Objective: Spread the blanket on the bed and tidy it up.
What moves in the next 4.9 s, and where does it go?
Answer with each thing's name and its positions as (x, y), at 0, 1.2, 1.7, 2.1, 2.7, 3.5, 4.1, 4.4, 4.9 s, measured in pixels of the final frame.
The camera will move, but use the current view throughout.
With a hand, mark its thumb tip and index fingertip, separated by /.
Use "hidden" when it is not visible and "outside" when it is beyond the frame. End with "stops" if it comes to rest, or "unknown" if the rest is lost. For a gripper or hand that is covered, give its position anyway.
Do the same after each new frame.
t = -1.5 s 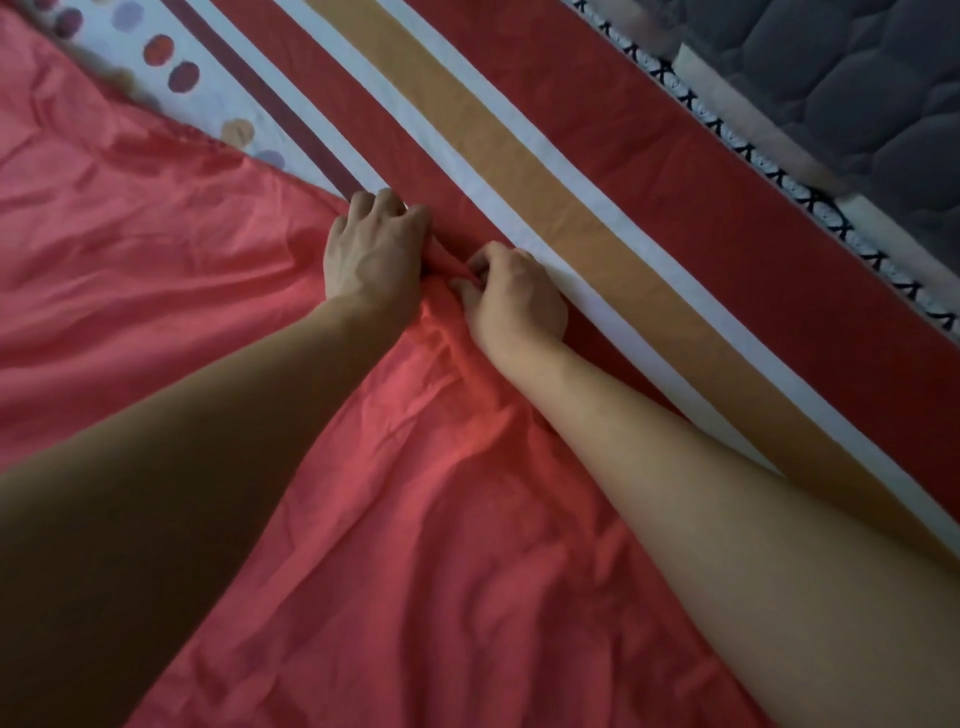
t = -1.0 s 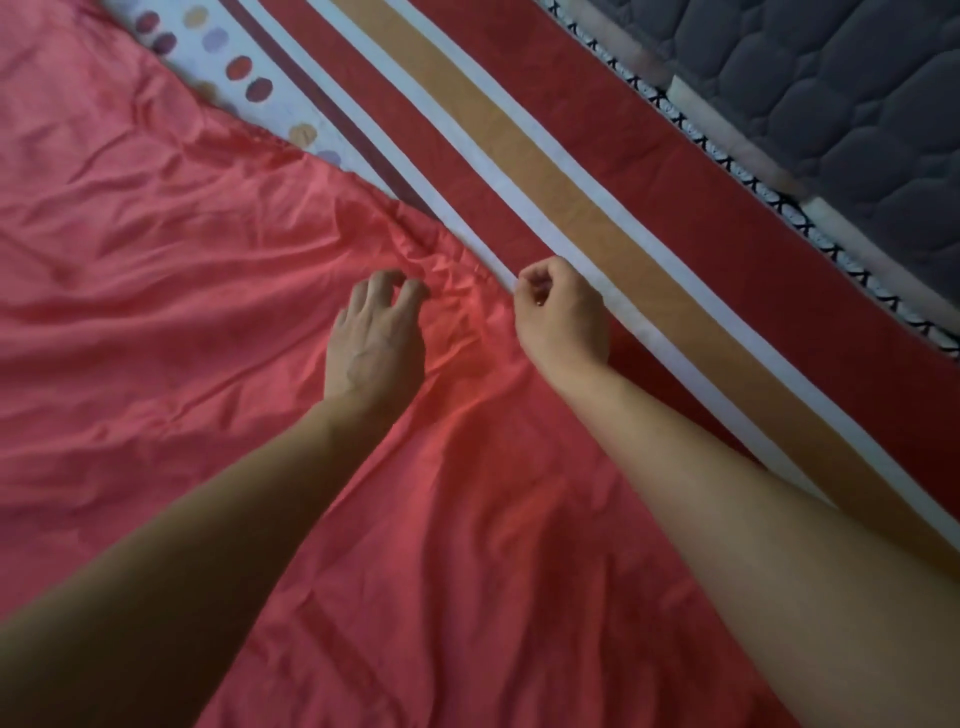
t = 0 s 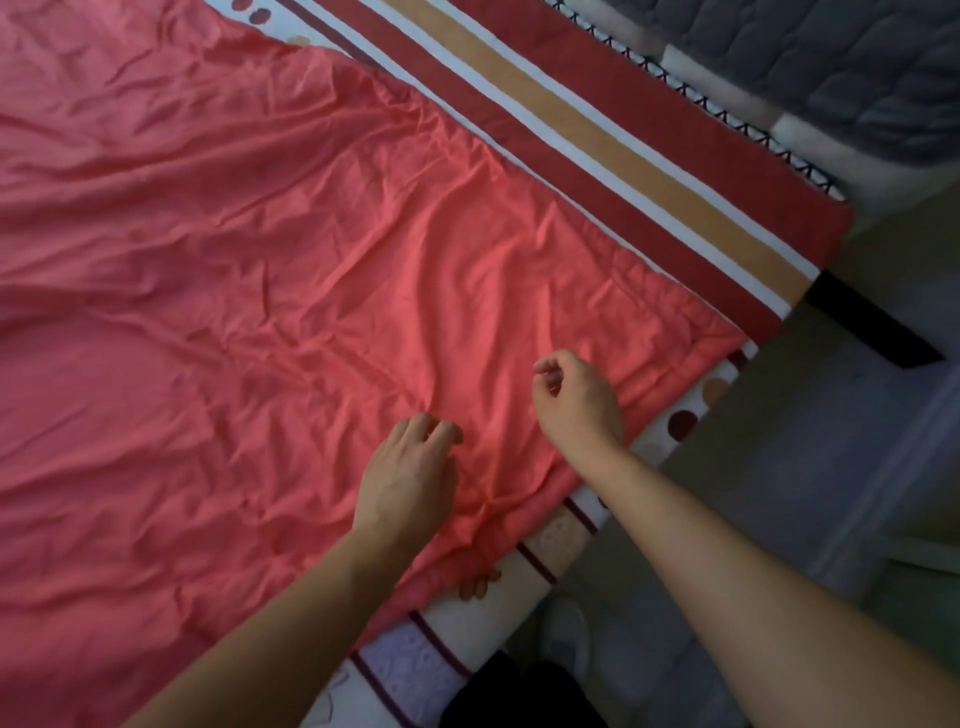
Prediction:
coral red blanket: (225, 360) (262, 391) (308, 402) (335, 412) outside stops
left hand: (445, 466)/(453, 442) (426, 564)/(426, 542) (505, 669)/(492, 643) (480, 656)/(475, 631) (477, 466)/(472, 447) unknown
right hand: (539, 377)/(536, 369) (554, 467)/(562, 476) (628, 506)/(633, 502) (585, 518)/(592, 531) (592, 416)/(598, 408) unknown

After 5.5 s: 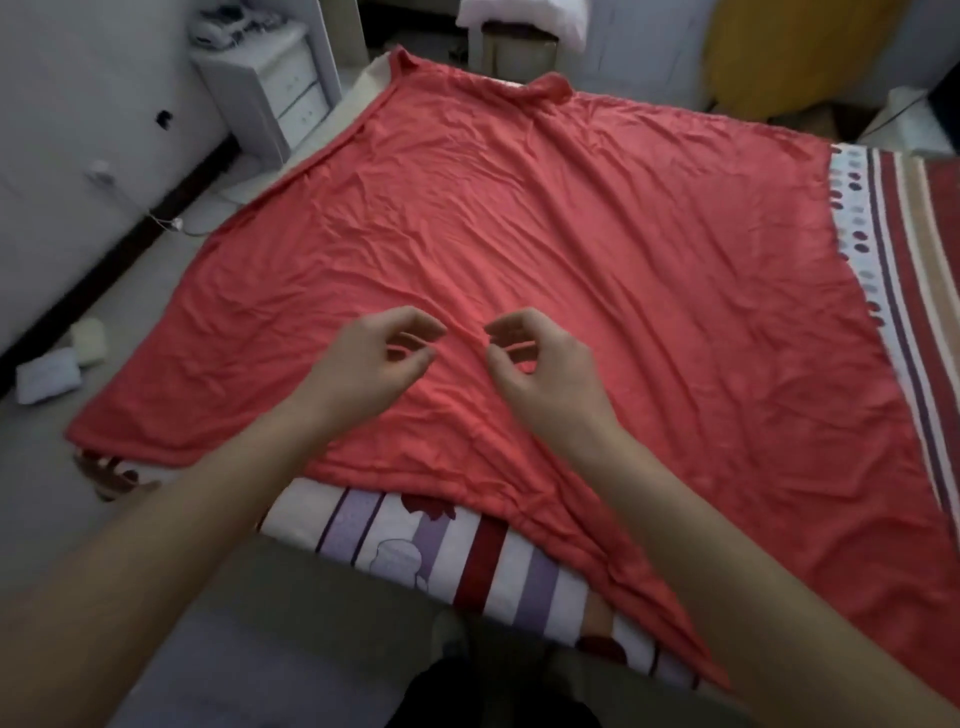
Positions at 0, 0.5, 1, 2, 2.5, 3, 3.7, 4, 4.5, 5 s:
coral red blanket: (540, 270) (540, 270) (540, 270) (480, 411) (464, 413) (452, 432) (512, 416) (512, 416) (578, 466) (587, 480)
left hand: (431, 352)/(443, 336) (432, 426)/(445, 413) (433, 486)/(442, 477) (425, 494)/(435, 482) (385, 536)/(394, 524) (357, 560)/(363, 552) (437, 531)/(435, 514) (484, 546)/(488, 531) (533, 624)/(539, 602) (545, 596)/(552, 590)
right hand: (493, 346)/(489, 331) (471, 426)/(469, 416) (465, 490)/(466, 483) (480, 500)/(480, 493) (441, 540)/(439, 533) (407, 587)/(403, 586) (476, 545)/(475, 536) (519, 553)/(519, 546) (587, 643)/(594, 623) (602, 635)/(603, 617)

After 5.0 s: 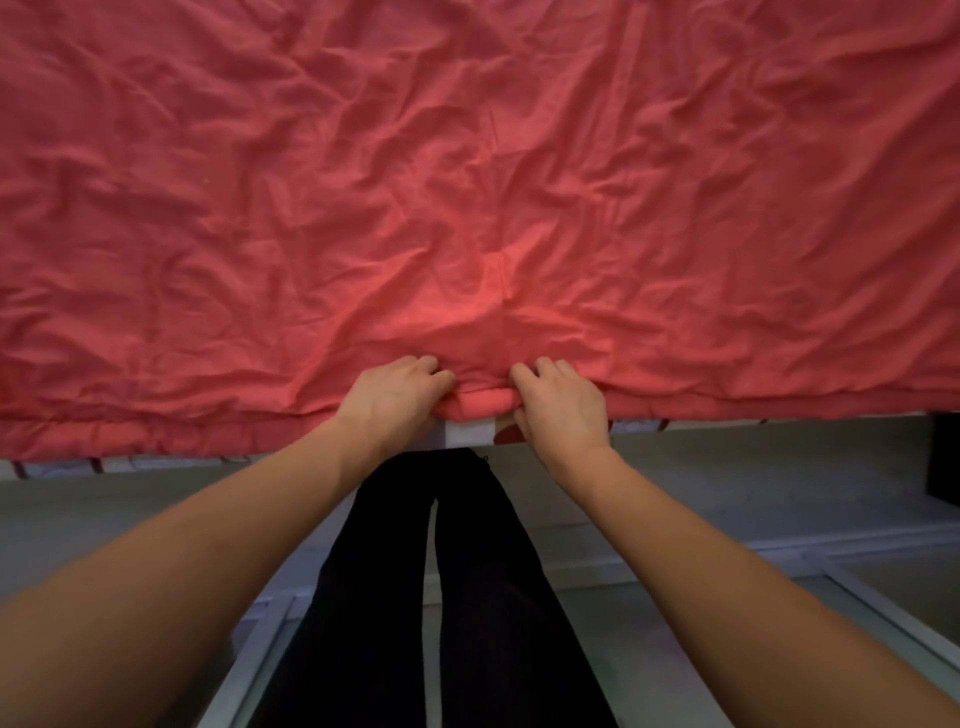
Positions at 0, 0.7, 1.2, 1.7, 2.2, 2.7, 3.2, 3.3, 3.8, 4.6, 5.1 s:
coral red blanket: (465, 180) (421, 153) (352, 151) (352, 151) (352, 151) outside outside outside outside (165, 60) (165, 60)
left hand: (432, 403)/(443, 388) (412, 405)/(400, 397) (190, 398)/(197, 393) (12, 376)/(9, 364) outside outside outside outside outside outside outside
right hand: (532, 417)/(528, 394) (434, 419)/(460, 393) (284, 408)/(292, 389) (94, 394)/(109, 374) outside outside outside outside outside outside outside

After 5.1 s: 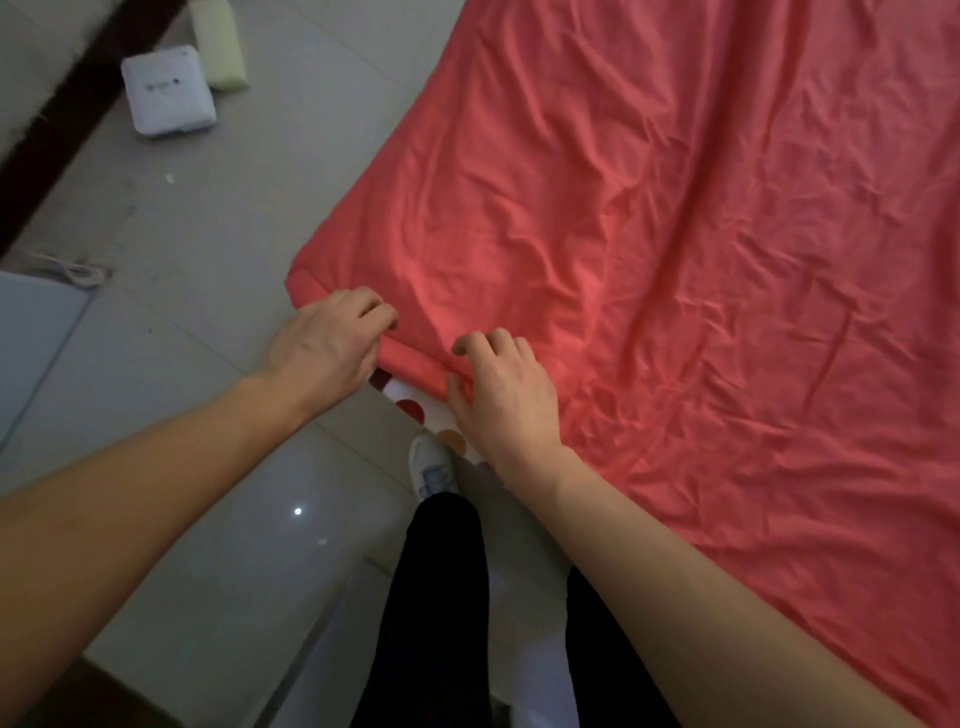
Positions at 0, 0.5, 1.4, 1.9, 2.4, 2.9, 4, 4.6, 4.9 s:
coral red blanket: (720, 255) (634, 233) (533, 217) (548, 206) outside stops
left hand: (371, 340)/(384, 325) (344, 339)/(370, 321) (249, 327)/(260, 311) (257, 334)/(269, 317) (116, 59)/(118, 24) unknown
right hand: (458, 376)/(466, 356) (418, 384)/(432, 355) (313, 350)/(321, 344) (291, 329)/(318, 330) (195, 81)/(207, 64) unknown

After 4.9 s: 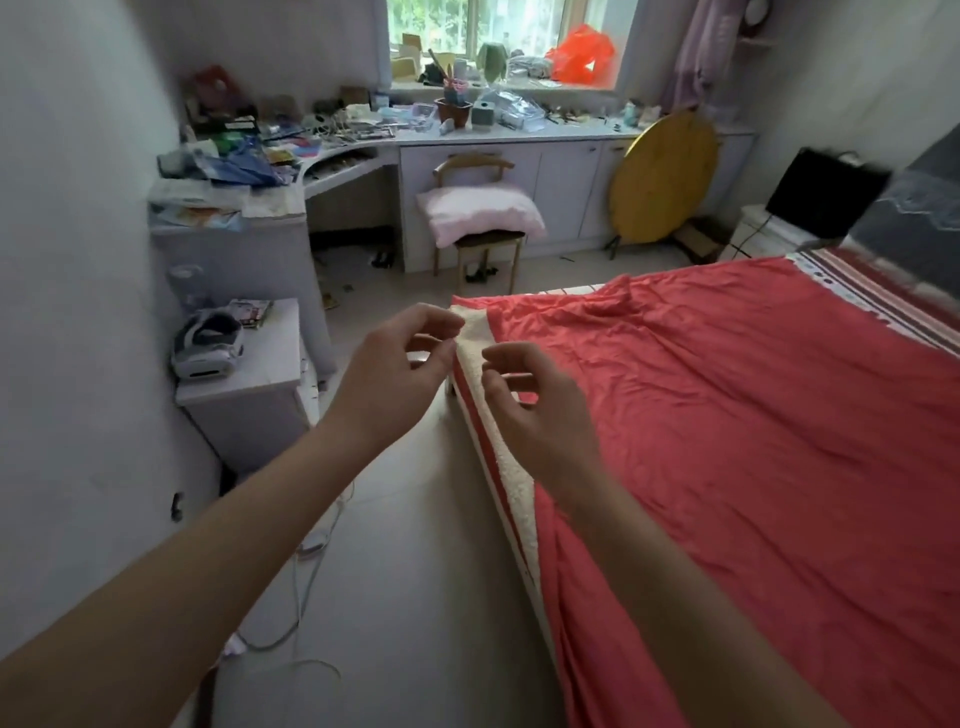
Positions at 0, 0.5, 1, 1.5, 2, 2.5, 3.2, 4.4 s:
coral red blanket: (780, 435) (780, 435) (780, 435) (780, 435) (780, 435) (780, 435) (595, 429) (578, 407)
left hand: (452, 340)/(465, 324) (515, 233)/(526, 222) (505, 207)/(514, 199) (516, 222)/(525, 218) (537, 272)/(546, 270) (521, 325)/(529, 328) (507, 347)/(510, 348) (447, 337)/(453, 340)
right hand: (486, 371)/(483, 353) (529, 246)/(530, 240) (527, 218)/(529, 212) (531, 235)/(533, 229) (549, 288)/(552, 282) (524, 343)/(529, 343) (513, 364)/(518, 368) (455, 354)/(457, 356)

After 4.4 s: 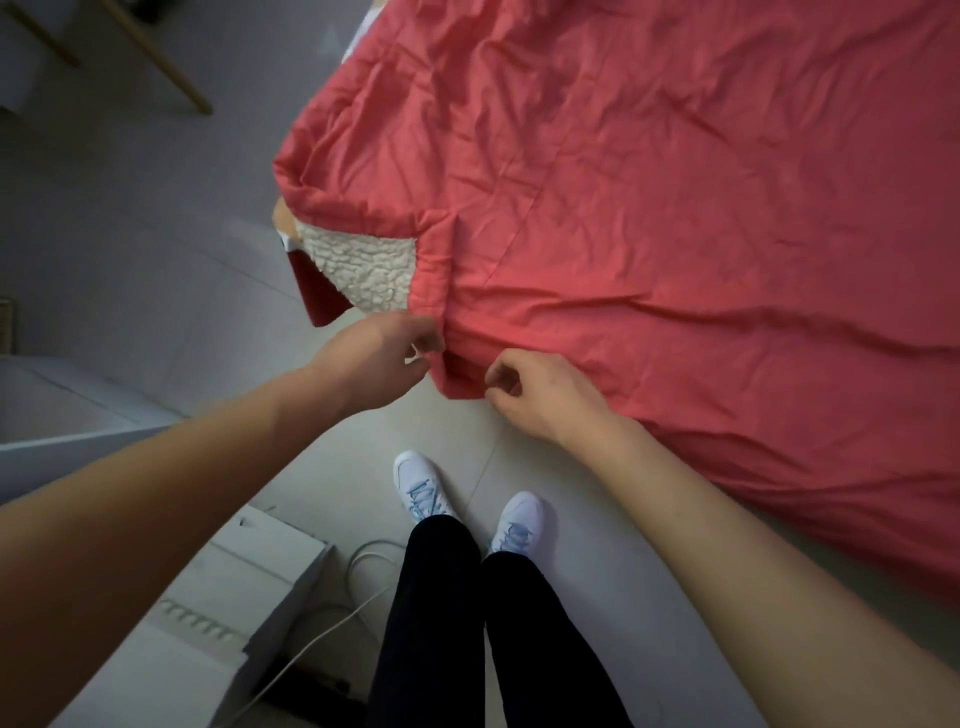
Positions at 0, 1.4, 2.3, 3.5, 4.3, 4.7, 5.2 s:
coral red blanket: (675, 203) (622, 166) outside outside outside outside outside
left hand: (423, 360)/(436, 349) (243, 280)/(270, 273) outside outside outside outside outside
right hand: (492, 391)/(489, 382) (264, 317)/(277, 298) outside outside outside outside outside

